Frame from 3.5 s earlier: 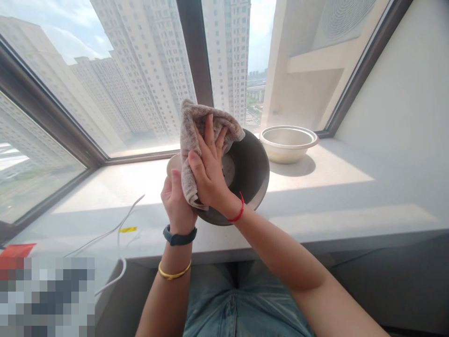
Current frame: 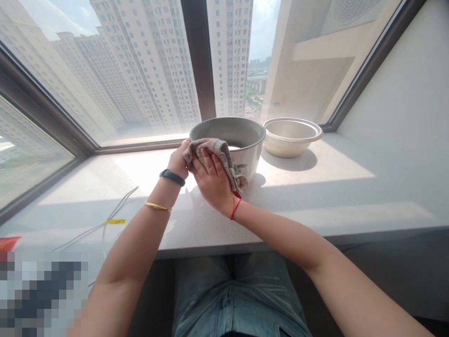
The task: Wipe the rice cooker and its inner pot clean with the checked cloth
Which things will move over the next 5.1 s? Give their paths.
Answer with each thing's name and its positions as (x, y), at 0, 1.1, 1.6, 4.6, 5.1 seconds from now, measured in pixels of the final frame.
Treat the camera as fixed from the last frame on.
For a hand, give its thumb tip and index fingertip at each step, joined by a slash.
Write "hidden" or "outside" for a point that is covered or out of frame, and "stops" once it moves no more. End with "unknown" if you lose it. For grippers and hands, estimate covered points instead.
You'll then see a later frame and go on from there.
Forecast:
red checked cloth: (219, 159) hidden (343, 190) stops
white rice cooker: hidden (226, 156) (226, 156) (296, 129) (293, 129)
metal inner pot: (291, 136) (291, 136) (293, 136) (300, 107) (297, 107)

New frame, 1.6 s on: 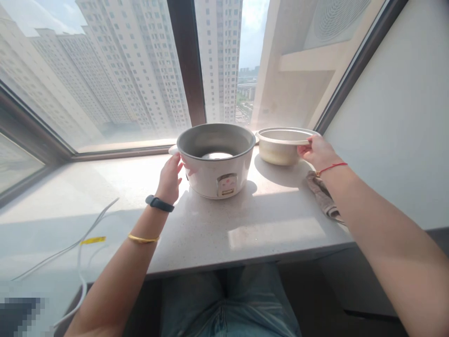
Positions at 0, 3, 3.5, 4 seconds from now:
white rice cooker: (216, 164) (286, 137) stops
metal inner pot: (284, 145) (289, 116) stops
right hand: (310, 139)/(311, 136) (320, 119)/(339, 110) (327, 173)/(331, 171) (310, 162)/(316, 154)

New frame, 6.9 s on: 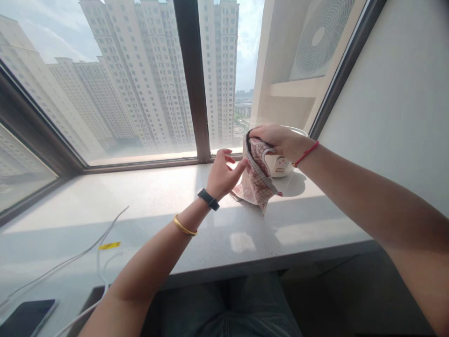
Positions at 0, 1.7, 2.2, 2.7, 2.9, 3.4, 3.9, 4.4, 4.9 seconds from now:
red checked cloth: (257, 176) (244, 158) (249, 163) (213, 165) (204, 140) (218, 225) (216, 245) (207, 154) (220, 230)
left hand: (243, 159)/(231, 152) (222, 162)/(214, 153) (203, 173)/(201, 177) (173, 133)/(168, 132) (164, 116)/(159, 115) (169, 244)/(166, 250) (172, 216)/(168, 217) (158, 153)/(155, 151) (172, 236)/(168, 241)
right hand: (248, 141)/(249, 142) (247, 119)/(247, 115) unknown

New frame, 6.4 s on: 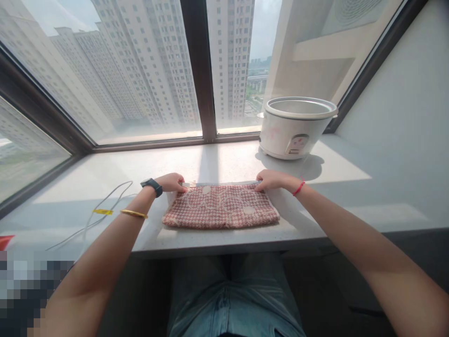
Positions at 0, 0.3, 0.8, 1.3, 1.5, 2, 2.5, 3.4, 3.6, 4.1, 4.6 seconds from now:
red checked cloth: (221, 206) (220, 198) (234, 204) (237, 190) (235, 190) (295, 181) (315, 175) stops
left hand: (187, 191)/(183, 188) (187, 193)/(184, 191) (215, 261)/(227, 240) (220, 171)/(216, 174) (211, 169)/(204, 166) (182, 171)/(180, 174) (183, 172)/(181, 173) (188, 178)/(188, 179) stops
right hand: (258, 190)/(262, 188) (231, 196)/(231, 183) (252, 254)/(239, 238) (248, 172)/(247, 162) (239, 173)/(239, 160) (299, 191)/(298, 186) (265, 164)/(264, 166) (255, 166)/(265, 176) (254, 167)/(261, 177) stops

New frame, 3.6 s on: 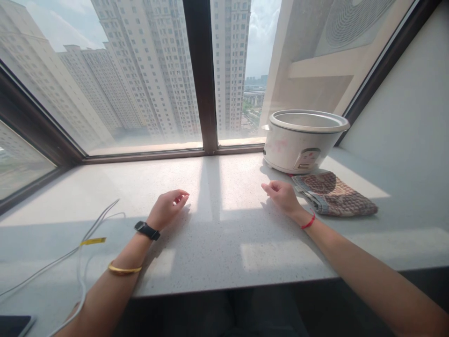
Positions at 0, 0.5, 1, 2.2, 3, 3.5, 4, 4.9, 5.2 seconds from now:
left hand: (187, 197)/(188, 197) (189, 198)/(189, 199) (187, 198)/(189, 199) (187, 194)/(190, 200) (188, 197)/(188, 187) (192, 200)/(192, 199) stops
right hand: (262, 184)/(271, 196) (262, 186)/(274, 197) (260, 187)/(273, 198) (263, 184)/(271, 196) (262, 187)/(261, 182) (259, 189)/(260, 191) (259, 193)/(257, 192) (260, 196)/(252, 190) (260, 195)/(252, 189)

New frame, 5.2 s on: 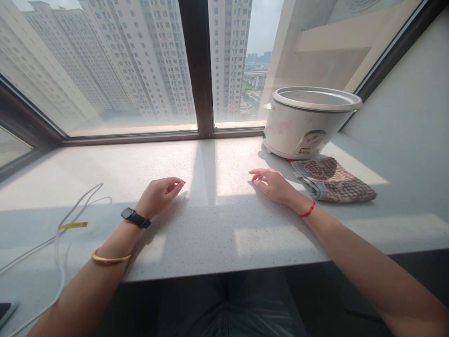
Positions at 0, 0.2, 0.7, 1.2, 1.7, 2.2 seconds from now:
right hand: (256, 181)/(248, 175) (255, 182)/(247, 175) (264, 176)/(255, 171) (262, 177)/(253, 173) (262, 173)/(269, 176) (264, 173)/(272, 187)

